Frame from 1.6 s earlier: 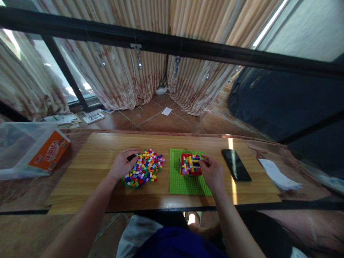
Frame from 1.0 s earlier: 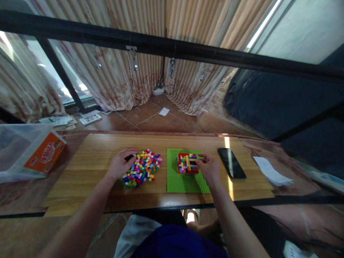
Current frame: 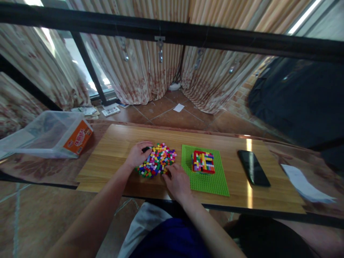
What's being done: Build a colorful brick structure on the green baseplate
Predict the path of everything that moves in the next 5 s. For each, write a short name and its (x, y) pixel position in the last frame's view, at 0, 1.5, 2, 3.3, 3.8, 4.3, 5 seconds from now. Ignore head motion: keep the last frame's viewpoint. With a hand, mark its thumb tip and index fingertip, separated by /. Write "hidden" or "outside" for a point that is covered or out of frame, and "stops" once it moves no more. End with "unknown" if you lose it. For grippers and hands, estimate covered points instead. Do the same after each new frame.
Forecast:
right hand: (165, 174)/(164, 170) (212, 167)/(208, 164) (215, 159)/(215, 154) (215, 159)/(215, 153) (180, 169)/(175, 166) (172, 170)/(169, 169) (174, 169)/(171, 167)

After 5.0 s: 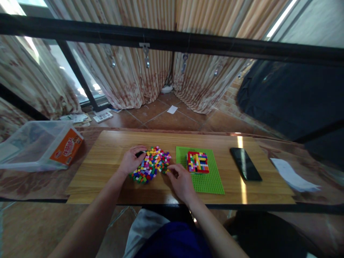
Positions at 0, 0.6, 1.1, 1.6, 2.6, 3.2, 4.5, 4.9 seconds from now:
small yellow brick: (167, 171) (176, 173) (203, 166) (204, 166) (207, 163) (201, 164) hidden hidden
right hand: (169, 172)/(166, 171) (177, 174)/(173, 173) (205, 167)/(203, 165) (205, 166)/(204, 164) (206, 165)/(206, 160) (203, 164)/(202, 163) (196, 151)/(197, 149) (195, 152)/(194, 153)

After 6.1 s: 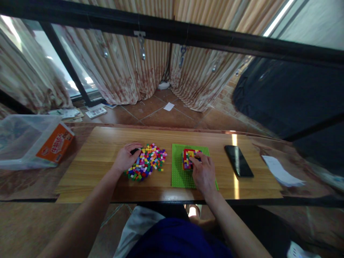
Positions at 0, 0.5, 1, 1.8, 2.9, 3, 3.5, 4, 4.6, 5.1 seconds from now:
small green brick: hidden hidden hidden hidden hidden (170, 164) (167, 163) (193, 155) stops
right hand: (195, 163)/(189, 158) (197, 164)/(191, 157) (172, 175)/(167, 173) (163, 171)/(158, 171) (177, 163)/(173, 159) (173, 165)/(168, 161) (169, 163)/(167, 163) (194, 153)/(191, 154) stops

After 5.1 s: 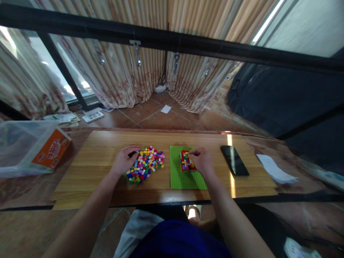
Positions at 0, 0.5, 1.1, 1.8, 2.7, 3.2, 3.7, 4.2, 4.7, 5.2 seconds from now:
left hand: (139, 153)/(141, 151) (139, 153)/(142, 152) (139, 153)/(141, 152) (139, 153)/(141, 152) (139, 154)/(141, 152) (140, 155)/(144, 152) (142, 156)/(145, 152) (144, 153)/(144, 154) (142, 151)/(141, 151) (173, 189)/(171, 181)
right hand: (191, 154)/(189, 154) (188, 164)/(184, 164) (160, 168)/(157, 168) (190, 156)/(187, 156) (187, 155)/(185, 157) (188, 154)/(186, 156) (188, 157)/(184, 156) (196, 170)/(191, 167) (187, 185)/(180, 183) (174, 194)/(174, 191)

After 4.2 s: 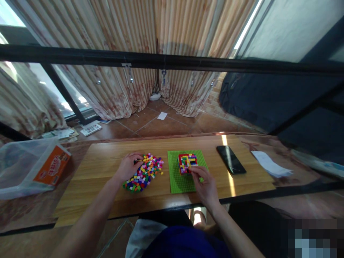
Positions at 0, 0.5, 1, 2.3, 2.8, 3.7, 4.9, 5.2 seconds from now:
left hand: (143, 162)/(143, 162) (141, 159)/(140, 159) (172, 193)/(171, 186) (167, 186)/(170, 184) (170, 189)/(173, 188) (170, 189)/(173, 189) (168, 189)/(171, 186) (167, 187)/(169, 183)
right hand: (194, 172)/(189, 170) (186, 188)/(179, 187) (173, 198)/(173, 195) (186, 168)/(185, 167) (182, 159)/(180, 158) (181, 157)/(179, 159) (183, 157)/(180, 156) (179, 179)/(175, 176)

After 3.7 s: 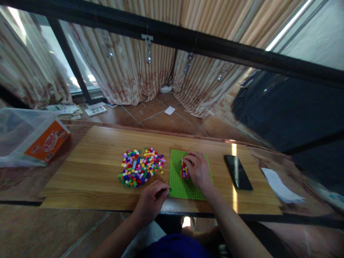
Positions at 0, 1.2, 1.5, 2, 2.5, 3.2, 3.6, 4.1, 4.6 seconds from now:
small dark green brick: (170, 190) (169, 189) (169, 186) (167, 185) (192, 168) (190, 164) (190, 165) hidden hidden
small yellow brick: (162, 172) (162, 172) (162, 172) (162, 172) (162, 172) (162, 172) (162, 172) (165, 184) (165, 187)
left hand: (168, 191)/(171, 191) (167, 191)/(170, 189) (165, 189)/(168, 185) (165, 189)/(167, 187) (166, 190)/(168, 187) (167, 191)/(169, 189) (167, 191)/(169, 189) (163, 187)/(166, 182) (163, 189)/(165, 180)
right hand: (186, 159)/(183, 160) (188, 160)/(185, 158) (181, 184)/(177, 179) (170, 188)/(165, 187) (192, 169)/(189, 167) (193, 163)/(189, 165) (193, 164)/(190, 163) (192, 165)/(188, 164) (167, 191)/(162, 186)

